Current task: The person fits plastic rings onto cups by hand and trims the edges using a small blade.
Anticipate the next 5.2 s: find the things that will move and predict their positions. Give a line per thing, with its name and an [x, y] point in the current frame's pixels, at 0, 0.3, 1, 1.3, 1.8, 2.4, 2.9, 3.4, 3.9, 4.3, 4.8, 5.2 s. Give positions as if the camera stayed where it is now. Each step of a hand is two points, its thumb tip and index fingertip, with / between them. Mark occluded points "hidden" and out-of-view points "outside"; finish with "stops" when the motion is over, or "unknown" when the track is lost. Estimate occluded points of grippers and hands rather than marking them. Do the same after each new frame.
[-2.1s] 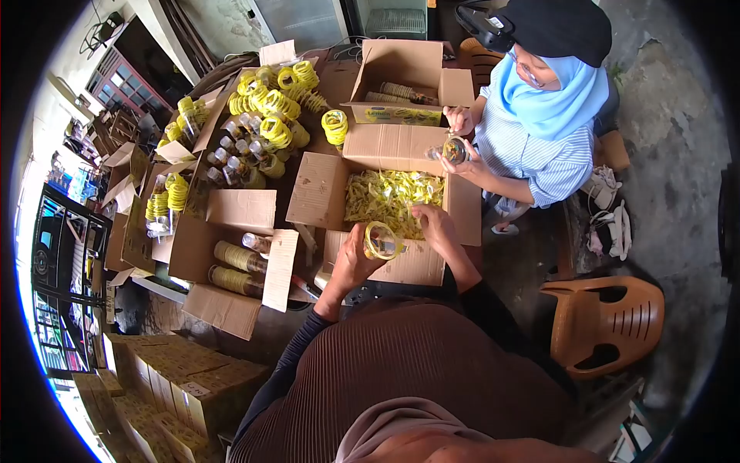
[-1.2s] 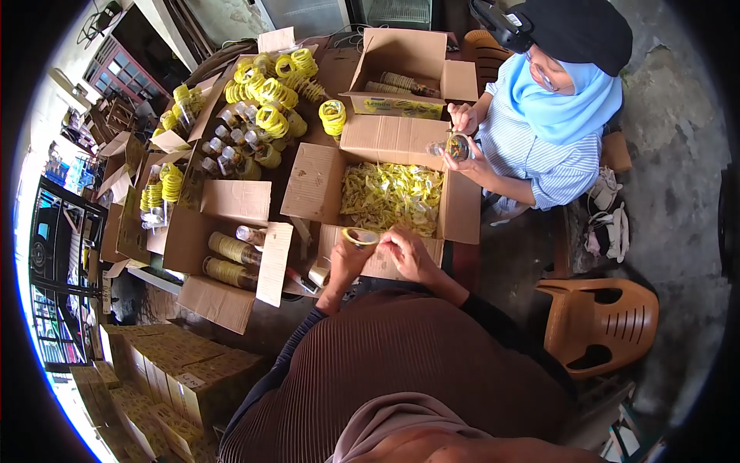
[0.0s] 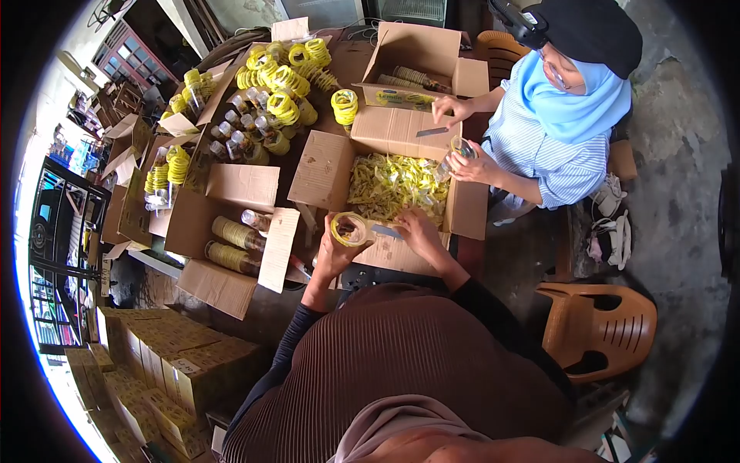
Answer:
clear plastic cup with yellow rim: [349, 231] [347, 238] [363, 234] [367, 236] [370, 239] [381, 236] [392, 232] [381, 239] [386, 223] [369, 220] [363, 232] [370, 228]
small gray metal blade: [386, 231] [384, 226] [377, 226] [375, 214] [397, 235] [397, 235] [397, 235] [397, 235] [397, 235] [397, 236] [395, 228] [396, 222]
left hand: [370, 238]/[347, 214] [360, 245]/[341, 225] [375, 244]/[358, 221] [377, 247]/[360, 226] [376, 251]/[366, 226] [385, 249]/[387, 228] [394, 236]/[385, 223] [371, 230]/[384, 228] [393, 238]/[375, 200] [382, 228]/[358, 201] [374, 246]/[366, 237] [377, 238]/[373, 228]
right hand: [396, 225]/[399, 216] [393, 228]/[399, 220] [384, 232]/[386, 228] [388, 226]/[390, 221] [396, 223]/[401, 215] [387, 230]/[389, 225] [395, 221]/[399, 217] [421, 206]/[420, 206] [403, 214]/[402, 207] [401, 230]/[407, 213] [412, 229]/[415, 222] [412, 225]/[412, 219]

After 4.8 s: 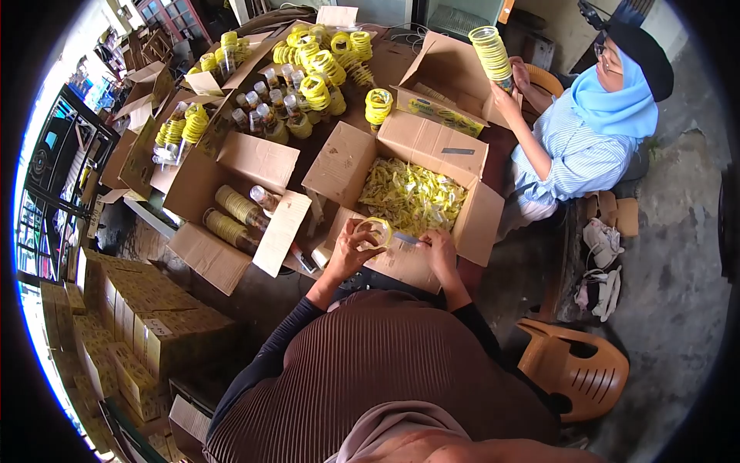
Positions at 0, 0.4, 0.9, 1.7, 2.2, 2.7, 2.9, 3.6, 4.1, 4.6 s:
clear plastic cup with yellow rim: [373, 235] [382, 232] [387, 222] [394, 230] [397, 231] [389, 224] [392, 224] [389, 241] [390, 230] [390, 230]
left hand: [382, 251]/[375, 240] [387, 243]/[386, 234] [390, 235]/[389, 227] [397, 242]/[394, 235] [400, 243]/[397, 237] [390, 237]/[389, 230] [390, 238]/[392, 231] [392, 246]/[397, 229] [398, 248]/[386, 209] [398, 246]/[386, 209]
right hand: [419, 242]/[424, 236] [424, 239]/[425, 233] [419, 245]/[418, 238] [420, 240]/[422, 236] [422, 237]/[424, 234] [422, 242]/[424, 233] [423, 229]/[421, 221] [408, 245]/[410, 241] [417, 231]/[418, 231] [412, 234]/[410, 237]

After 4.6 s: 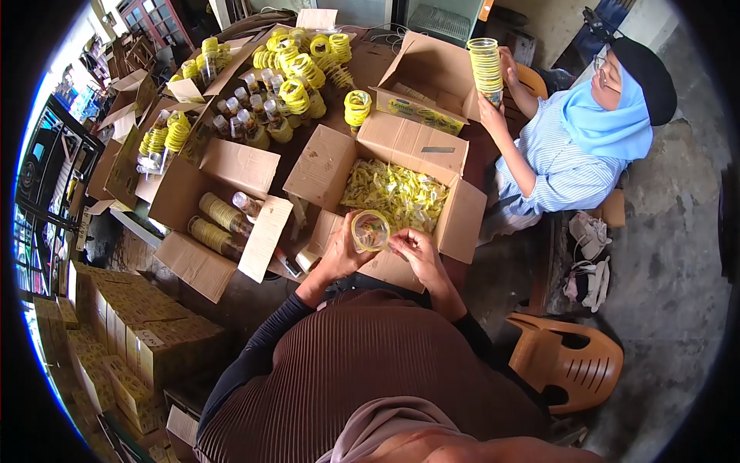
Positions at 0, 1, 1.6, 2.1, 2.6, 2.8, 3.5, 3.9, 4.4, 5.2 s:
clear plastic cup with yellow rim: [370, 231] [363, 226] [370, 229] [358, 220] [376, 242] [377, 235] [365, 243] [354, 233] [345, 226] [348, 234]
left hand: [379, 247]/[366, 211] [377, 237]/[358, 208] [377, 238]/[364, 210] [362, 230]/[346, 203] [373, 250]/[374, 221] [369, 254]/[368, 215] [362, 227]/[364, 220] [341, 216]/[344, 220] [326, 202]/[340, 209] [358, 248]/[345, 213]
right hand: [392, 235]/[390, 238] [401, 223]/[402, 217] [390, 234]/[392, 234] [367, 257]/[368, 253] [385, 225]/[386, 220] [390, 222]/[394, 219] [379, 236]/[381, 236] [381, 238]/[384, 233] [403, 220]/[405, 214] [395, 243]/[400, 228]

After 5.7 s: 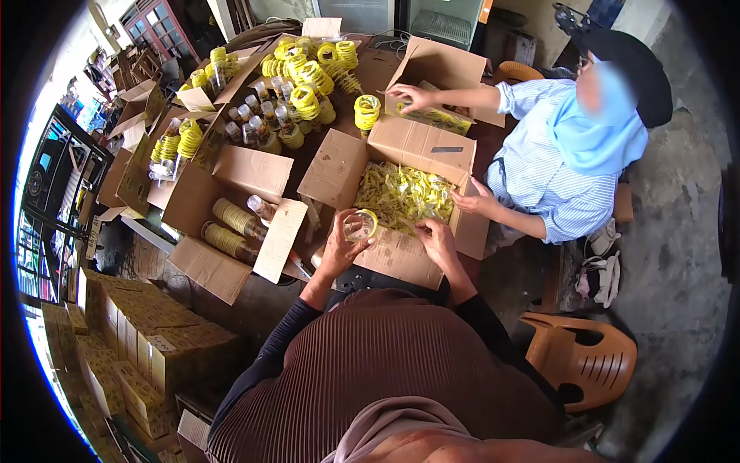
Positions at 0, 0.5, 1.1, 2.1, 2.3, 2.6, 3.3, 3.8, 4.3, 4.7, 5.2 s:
clear plastic cup with yellow rim: [360, 227] [375, 233] [387, 242] [390, 238] [390, 239] [390, 238] [390, 234] [386, 230] [387, 232] [390, 235] [384, 231]
small gray metal blade: [420, 228] [390, 230] hidden hidden hidden hidden hidden hidden hidden hidden [403, 229]
left hand: [375, 239]/[357, 209] [374, 234]/[370, 230] [383, 239]/[380, 236] [384, 230]/[384, 227] stops
right hand: [416, 228]/[418, 224] [396, 238]/[396, 229] [400, 236]/[401, 227] [404, 236]/[405, 232] [406, 235]/[406, 231] [403, 238]/[405, 234] [403, 237]/[405, 232] [407, 237]/[409, 230] stops

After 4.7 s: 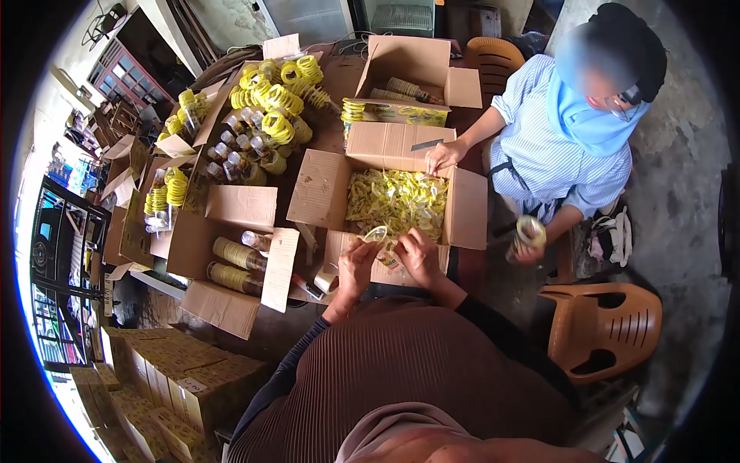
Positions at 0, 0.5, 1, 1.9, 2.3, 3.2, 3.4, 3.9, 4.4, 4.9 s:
clear plastic cup with yellow rim: [382, 247] [374, 244] [358, 234] [356, 178] [396, 149] [557, 157] [528, 156] [370, 226] [367, 243] [377, 246]
small gray metal blade: hidden [391, 239] [398, 244] [377, 251] [361, 257] [381, 241] [385, 239] [401, 245] [409, 223] [395, 236]
left hand: [378, 247]/[376, 242] [376, 250]/[374, 243] [356, 241]/[355, 235] [400, 180]/[397, 179] [452, 157]/[450, 145] [605, 233]/[604, 213] [539, 230]/[550, 204] [377, 231]/[373, 219] [374, 252]/[356, 221] [380, 259]/[370, 229]
right hand: [400, 242]/[399, 236] [400, 244]/[400, 239] [403, 248]/[405, 241] [369, 268]/[363, 254] [353, 271]/[356, 254] [384, 247]/[382, 224] [389, 244]/[386, 222] [409, 249]/[412, 235] [419, 223]/[419, 220] [402, 240]/[400, 233]

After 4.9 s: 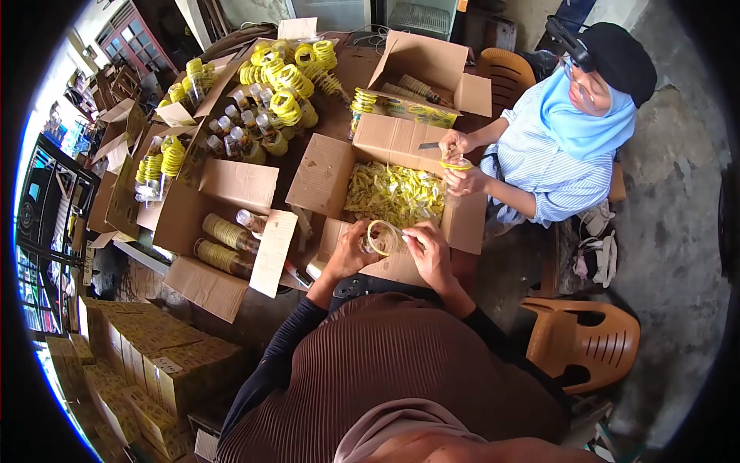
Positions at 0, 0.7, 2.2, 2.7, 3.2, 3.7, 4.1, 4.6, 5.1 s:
clear plastic cup with yellow rim: [379, 240] [380, 235] [379, 243] [380, 240] [382, 235] [389, 236] [389, 245] [383, 243] [397, 225]
small gray metal blade: [400, 231] hidden [413, 250] hidden hidden hidden hidden hidden hidden
left hand: [381, 252]/[375, 221] [389, 247]/[377, 222] [386, 248]/[384, 229] [387, 252]/[379, 225] [383, 242]/[374, 221] [373, 234]/[379, 214] [383, 261]/[383, 236] [390, 265]/[379, 228] [389, 243]/[381, 220]
right hand: [407, 235]/[407, 229] [413, 233]/[416, 227] [416, 225]/[415, 222] [397, 244]/[398, 242] [401, 242]/[402, 239] [398, 244]/[396, 244] [403, 242]/[405, 238] [393, 234]/[395, 232] [407, 227]/[406, 228]

